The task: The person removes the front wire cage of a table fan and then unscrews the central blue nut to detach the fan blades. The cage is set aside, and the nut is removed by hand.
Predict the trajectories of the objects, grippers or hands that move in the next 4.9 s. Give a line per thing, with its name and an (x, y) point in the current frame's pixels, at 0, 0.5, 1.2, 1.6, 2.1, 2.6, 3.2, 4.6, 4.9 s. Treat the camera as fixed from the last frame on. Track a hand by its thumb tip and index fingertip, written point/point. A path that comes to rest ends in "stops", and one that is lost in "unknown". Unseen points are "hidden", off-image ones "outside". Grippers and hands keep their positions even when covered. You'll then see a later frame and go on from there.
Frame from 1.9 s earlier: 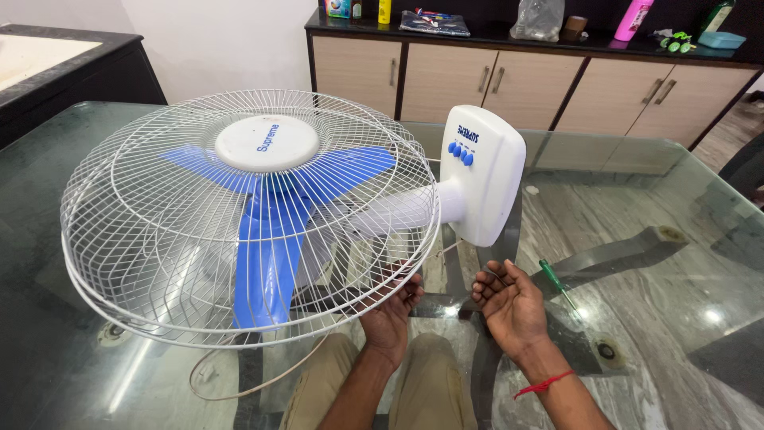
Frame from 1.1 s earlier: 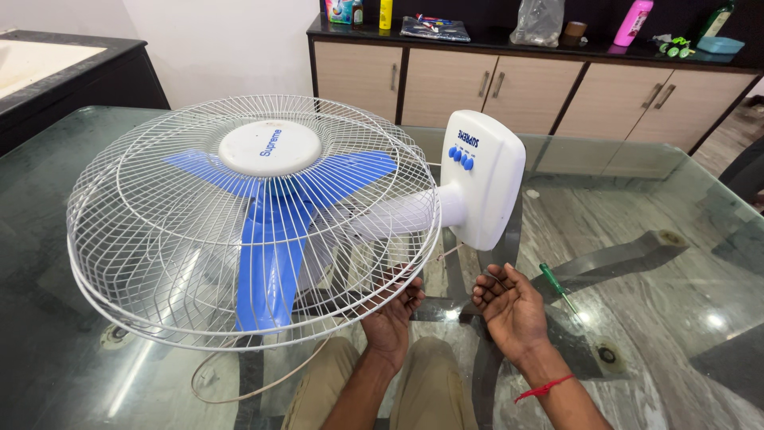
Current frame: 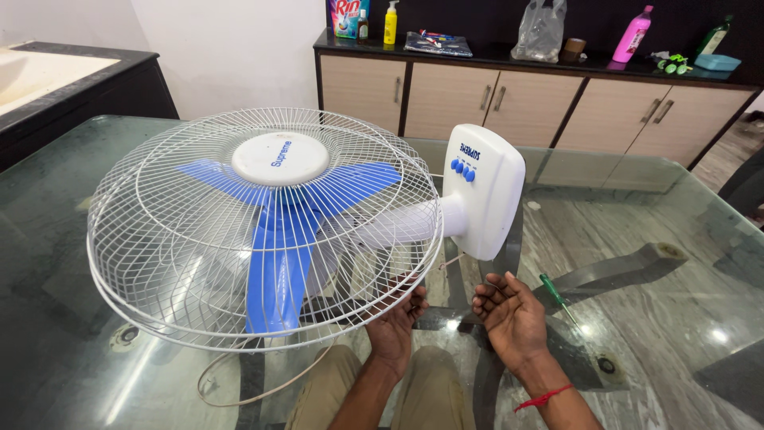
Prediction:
green screwdriver: (557, 297) (557, 297) (557, 297) (557, 297) (569, 300) (508, 318) (502, 323) (484, 372) (467, 376)
left hand: (397, 289)/(414, 282) (437, 312)/(447, 288) (472, 347)/(476, 326) (491, 377)/(481, 341) (493, 377)/(481, 343) (492, 370)/(483, 327) (505, 362)/(507, 348) (261, 408)/(239, 347) (261, 406)/(240, 347)
right hand: (512, 276)/(490, 280) (506, 295)/(489, 286) (504, 320)/(514, 304) (600, 300)/(622, 294) (564, 332)/(584, 322) (528, 337)/(529, 335) (492, 292)/(486, 294) (485, 400)/(492, 367) (469, 412)/(476, 374)

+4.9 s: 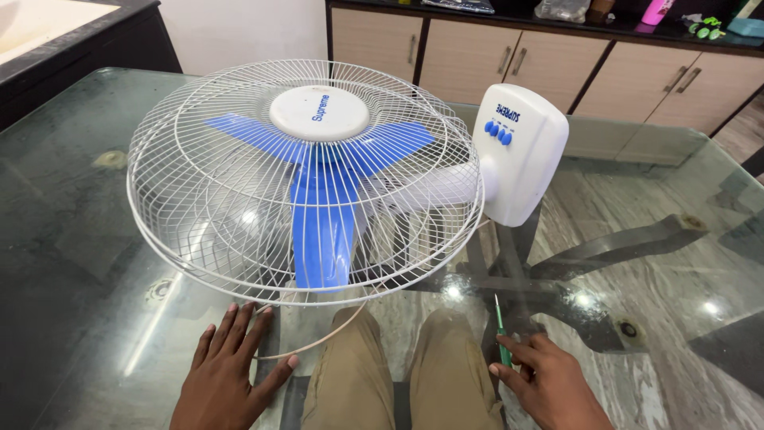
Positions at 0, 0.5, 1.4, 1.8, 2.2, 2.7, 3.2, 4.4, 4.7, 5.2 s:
front wire fan cage with Supreme badge: (312, 153) (312, 153) (312, 153) (312, 153) (312, 153) (312, 148) (311, 147) (366, 115) (454, 132) (572, 174)
left hand: (291, 361)/(267, 305) (211, 341)/(196, 309) (97, 84)/(117, 101) (57, 86)/(86, 102) (87, 92)/(110, 111) (118, 93)/(129, 116) (119, 86)/(140, 103) (122, 54)/(153, 94) (251, 99)/(208, 75) (410, 161)/(328, 111)
right hand: (492, 370)/(498, 336) (511, 327)/(525, 291) (506, 138)/(513, 126) (519, 137)/(523, 123) (507, 107)/(506, 98) (482, 118)/(459, 145) (467, 118)/(455, 139) (570, 99)/(560, 68) (666, 134)/(661, 115) (763, 207)/(744, 191)

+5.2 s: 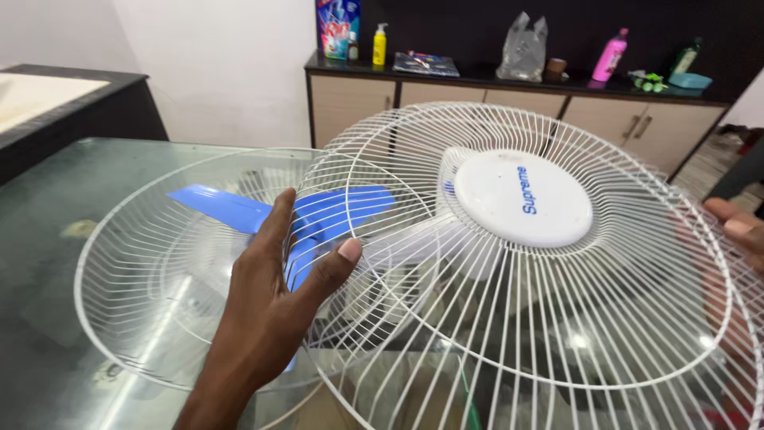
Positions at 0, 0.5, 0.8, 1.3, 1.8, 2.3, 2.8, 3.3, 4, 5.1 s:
front wire fan cage with Supreme badge: (519, 245) (609, 290) (663, 319) (746, 336) (707, 338) (687, 330) (684, 332) (667, 317) (650, 314) (628, 310)
left hand: (352, 250)/(286, 198) (458, 300)/(381, 225) (515, 331)/(435, 245) outside/(503, 339) outside/(496, 428) stops
right hand: (713, 264)/(697, 246) outside outside outside outside outside outside outside (726, 368)/outside (609, 381)/(635, 315)

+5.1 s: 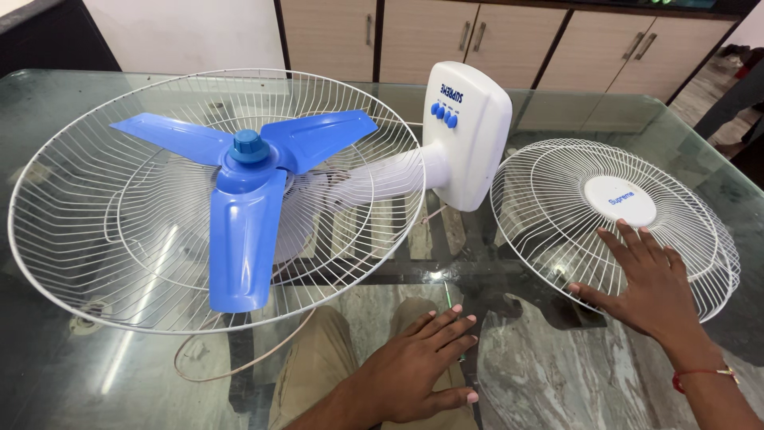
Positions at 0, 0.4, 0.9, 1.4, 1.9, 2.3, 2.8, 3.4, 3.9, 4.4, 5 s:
white table fan with blue blades: (297, 188) (297, 188) (297, 188) (297, 185) (289, 186) (286, 188) (288, 195) (304, 212) (292, 205) (298, 180) (311, 183)
blue central blade nut: (248, 146) (248, 146) (248, 146) (248, 146) (242, 140) (234, 142) (238, 158) (260, 216) (256, 212) (268, 178) (250, 186)
left hand: (474, 399)/(467, 341) (473, 400)/(467, 342) (475, 393)/(467, 328) (228, 330)/(234, 286) (134, 298)/(145, 248) (104, 310)/(125, 269) (132, 342)/(131, 290) (211, 394)/(177, 355) (216, 337)/(92, 363) (264, 325)/(134, 330) (184, 307)/(130, 283)
right hand: (573, 294)/(603, 232) (574, 285)/(604, 228) (520, 225)/(560, 162) (467, 159)/(490, 144) (487, 192)/(511, 164) (510, 164)/(545, 107) (503, 186)/(518, 123) (498, 156)/(500, 111) (479, 118)/(486, 90) (467, 94)/(470, 81) (417, 158)/(424, 139)

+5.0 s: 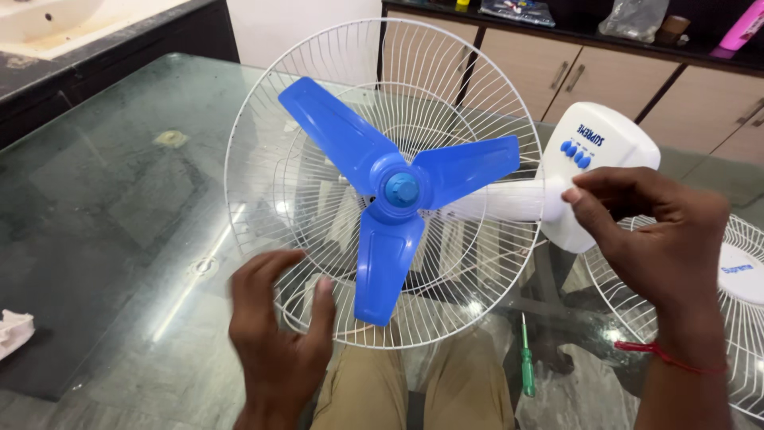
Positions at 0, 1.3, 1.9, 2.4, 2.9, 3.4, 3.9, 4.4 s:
left hand: (326, 284)/(291, 253) (380, 201)/(397, 177) (383, 193)/(412, 158) (391, 195)/(411, 165) (385, 195)/(414, 156) (394, 206)/(406, 156) (399, 206)/(402, 156) (399, 211)/(400, 155)
right hand: (572, 192)/(583, 175) (404, 211)/(410, 181) (397, 214)/(414, 184) (398, 209)/(414, 188) (406, 208)/(421, 189) (408, 209)/(413, 178) (411, 214)/(407, 183) (414, 212)/(418, 135)

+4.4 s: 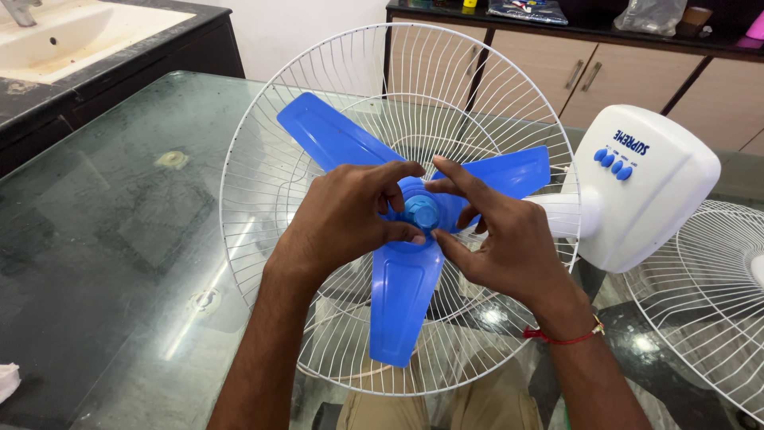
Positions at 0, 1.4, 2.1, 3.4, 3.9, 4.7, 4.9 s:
left hand: (420, 239)/(419, 174) (426, 248)/(418, 149) (421, 240)/(422, 148) (411, 219)/(415, 160) (419, 228)/(371, 209) (416, 226)/(372, 211) (425, 241)/(380, 218)
right hand: (436, 239)/(441, 153) (453, 233)/(433, 169) (450, 237)/(440, 165) (469, 246)/(447, 183) (465, 246)/(442, 187) (466, 243)/(443, 184) (455, 249)/(438, 177)

